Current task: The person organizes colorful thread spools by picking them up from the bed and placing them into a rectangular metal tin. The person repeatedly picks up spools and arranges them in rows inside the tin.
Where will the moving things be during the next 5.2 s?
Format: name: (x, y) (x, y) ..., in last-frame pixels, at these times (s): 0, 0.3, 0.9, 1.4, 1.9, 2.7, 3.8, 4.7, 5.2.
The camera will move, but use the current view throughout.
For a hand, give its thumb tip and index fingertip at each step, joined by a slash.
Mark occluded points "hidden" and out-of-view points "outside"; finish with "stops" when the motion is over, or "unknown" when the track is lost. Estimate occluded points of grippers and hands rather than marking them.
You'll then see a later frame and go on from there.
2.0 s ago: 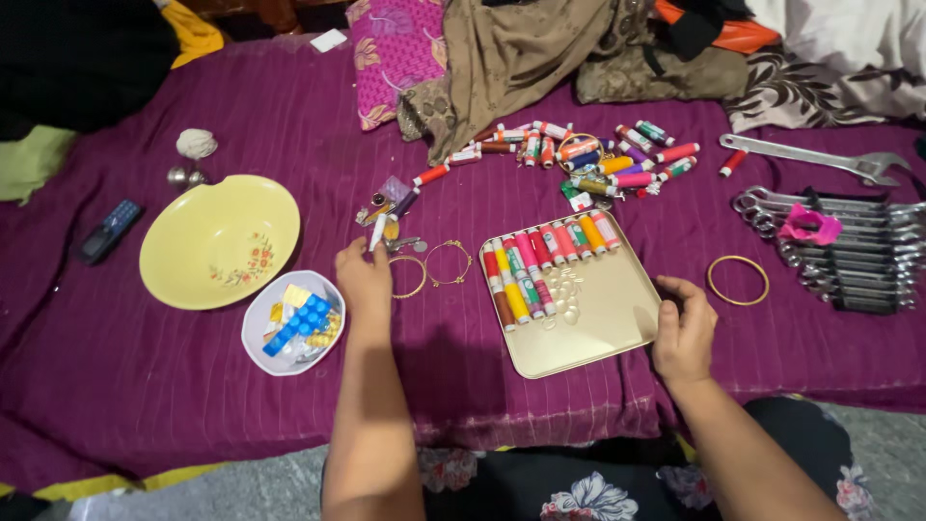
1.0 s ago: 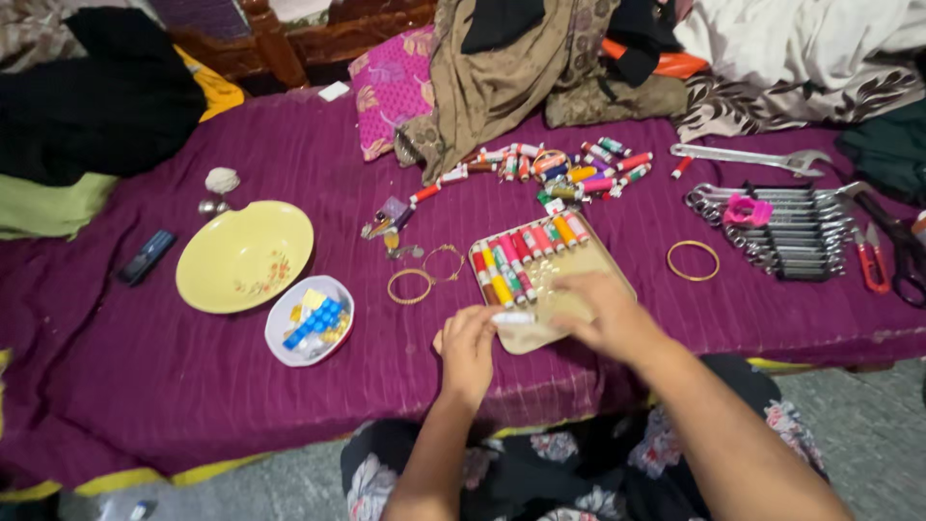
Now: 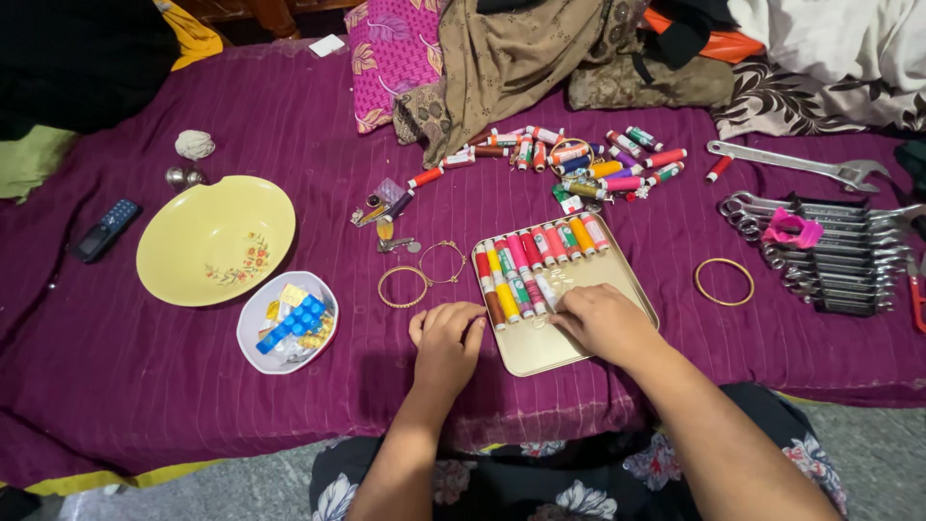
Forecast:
dark navy thread spool: (398, 204) (398, 204) (398, 204) (446, 211) (498, 218) (560, 294) (552, 289) stops
red thread spool: (425, 178) (425, 178) (425, 178) (425, 178) (425, 178) (425, 178) (425, 178) (433, 201) (579, 242)
left hand: (481, 322)/(480, 313) (481, 322)/(481, 315) (480, 318)/(478, 300) (488, 310)/(484, 295) (486, 308)/(484, 295) (498, 320)/(471, 283) (488, 313)/(473, 287) (481, 312)/(475, 297) (477, 308)/(473, 296)
right hand: (553, 321)/(566, 312) (554, 318)/(558, 308) (530, 307)/(532, 296) (423, 217)/(402, 196) (500, 237)/(506, 210) (562, 316)/(568, 292) (569, 309)/(567, 289) (439, 198)/(435, 185) (575, 253)/(582, 238)

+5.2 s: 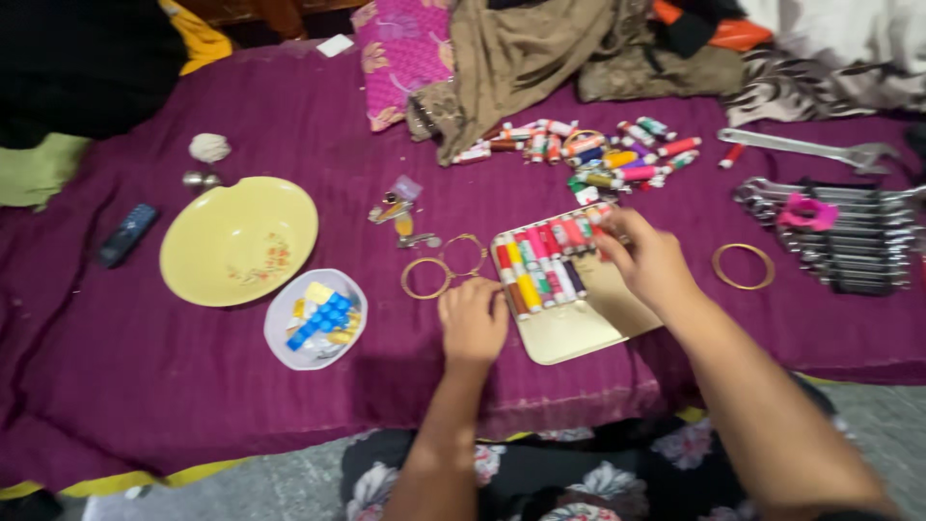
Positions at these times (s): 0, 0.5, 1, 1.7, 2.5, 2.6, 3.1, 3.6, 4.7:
red thread spool: (603, 227) (601, 276) (591, 276) (587, 276) (581, 270) stops
coral thread spool with green label: (537, 145) (537, 145) (537, 145) (537, 145) (537, 145) (535, 142) (528, 153) (525, 155) (604, 269)
right hand: (599, 240)/(604, 224) (596, 292)/(603, 274) (603, 301)/(599, 275) (599, 299)/(592, 276) (531, 176)/(529, 143) (521, 177)/(527, 144) (562, 170)/(564, 165) (541, 172)/(529, 160) (607, 303)/(611, 275)

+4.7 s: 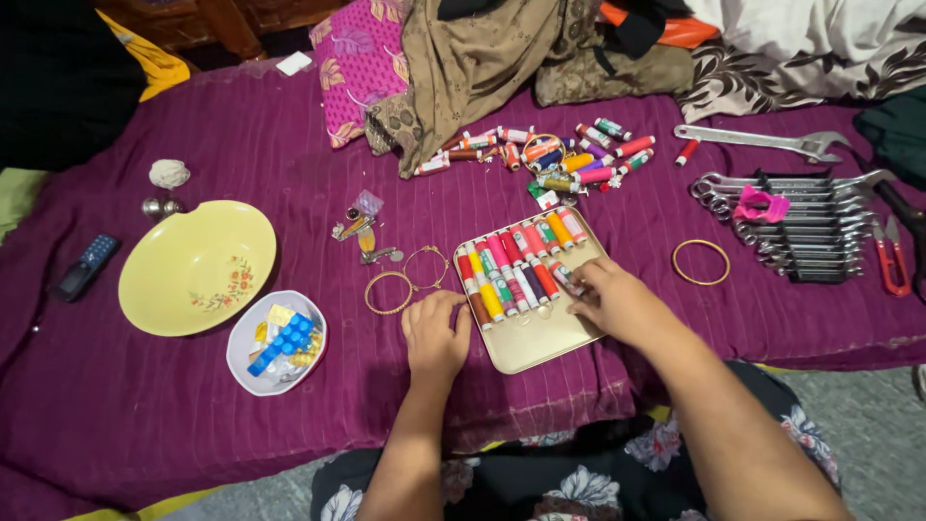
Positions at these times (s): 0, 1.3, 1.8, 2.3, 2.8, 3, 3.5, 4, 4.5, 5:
coral thread spool with green label: (511, 155) (511, 155) (507, 156) (507, 166) (584, 263) (578, 272) (583, 278) (572, 273) (570, 273) (566, 265)
right hand: (573, 312)/(576, 284) (572, 296)/(569, 272) (510, 196)/(511, 167) (507, 186)/(507, 161) (590, 285)/(590, 264) (588, 296)/(583, 276) (593, 302)/(585, 280) (585, 298)/(573, 267) (585, 293)/(578, 267) (592, 295)/(586, 263)

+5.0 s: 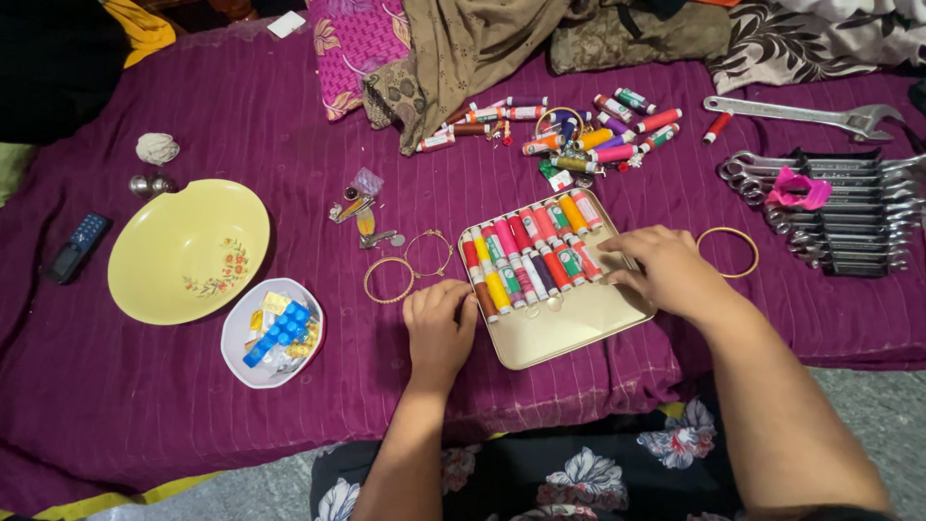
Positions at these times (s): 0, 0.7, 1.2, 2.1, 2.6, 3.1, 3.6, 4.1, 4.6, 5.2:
olive thread spool: (574, 164) (574, 164) (574, 164) (593, 168) (600, 247) stops
pink thread spool: (615, 153) (615, 153) (615, 153) (615, 153) (615, 153) (615, 153) (615, 153) (610, 181) (619, 180) (607, 240)
right hand: (610, 284)/(605, 249) (636, 320)/(625, 245) (636, 309)/(621, 247) (602, 202)/(606, 168) (626, 274)/(620, 262) (618, 276)/(613, 255) (627, 210)/(636, 197) (617, 209)/(639, 194) (619, 204)/(641, 185) (612, 272)/(624, 246)

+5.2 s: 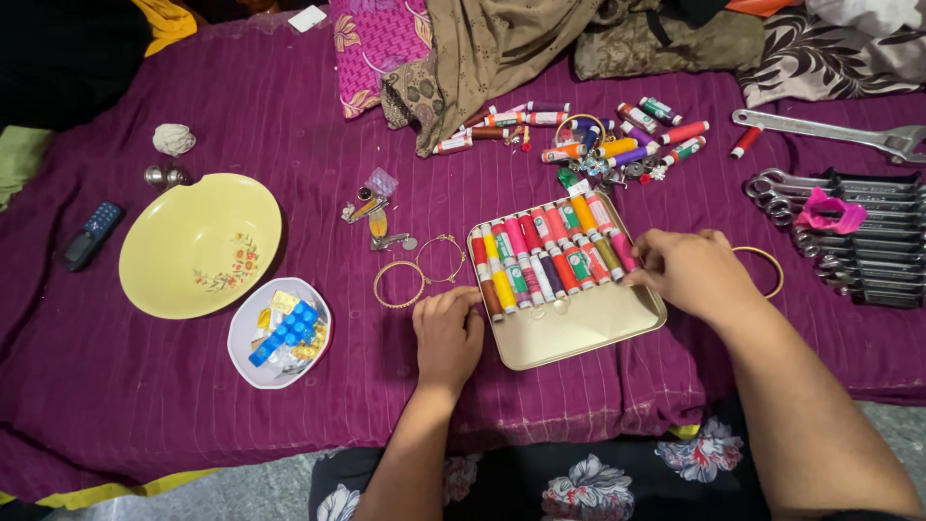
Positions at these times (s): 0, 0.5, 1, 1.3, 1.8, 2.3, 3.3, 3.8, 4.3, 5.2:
golden yellow thread spool: (618, 146) (618, 146) (618, 146) (618, 146) (616, 148) (662, 172) (503, 341) stops
right hand: (628, 283)/(641, 257) (631, 281)/(623, 244) (630, 284)/(626, 245) (643, 217)/(657, 189) (617, 173)/(626, 133) (653, 174)/(664, 145) (516, 358)/(522, 323) (521, 362)/(517, 339) (508, 358)/(519, 337) (504, 358)/(518, 340)

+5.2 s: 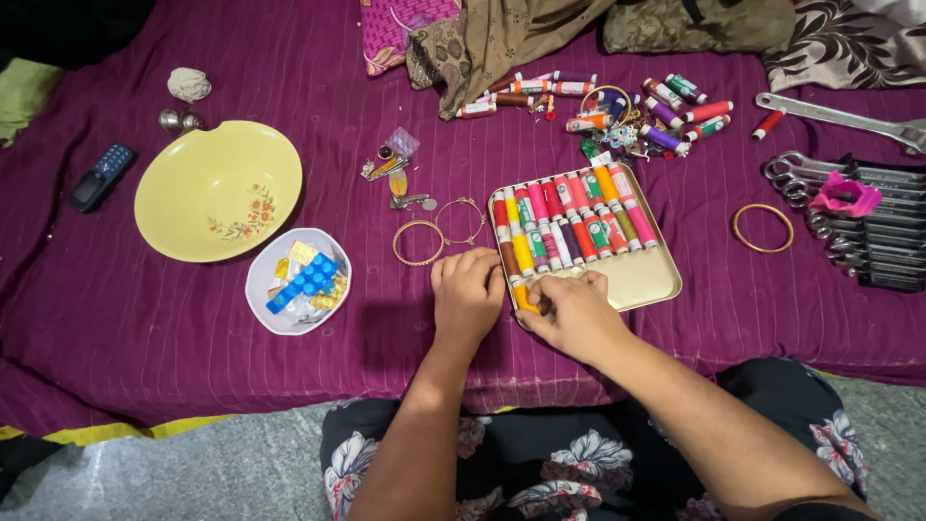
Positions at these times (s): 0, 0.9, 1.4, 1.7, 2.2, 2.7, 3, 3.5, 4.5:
purple thread spool: (663, 139) (663, 139) (663, 139) (663, 139) (664, 135) (683, 177) (552, 279) (541, 292) (538, 298)
right hand: (521, 320)/(535, 303) (517, 318)/(519, 276) (531, 304)/(545, 275) (672, 204)/(683, 195) (679, 173)/(678, 141) (694, 210)/(699, 208) (560, 314)/(569, 305) (546, 311)/(538, 275) (559, 312)/(550, 272)

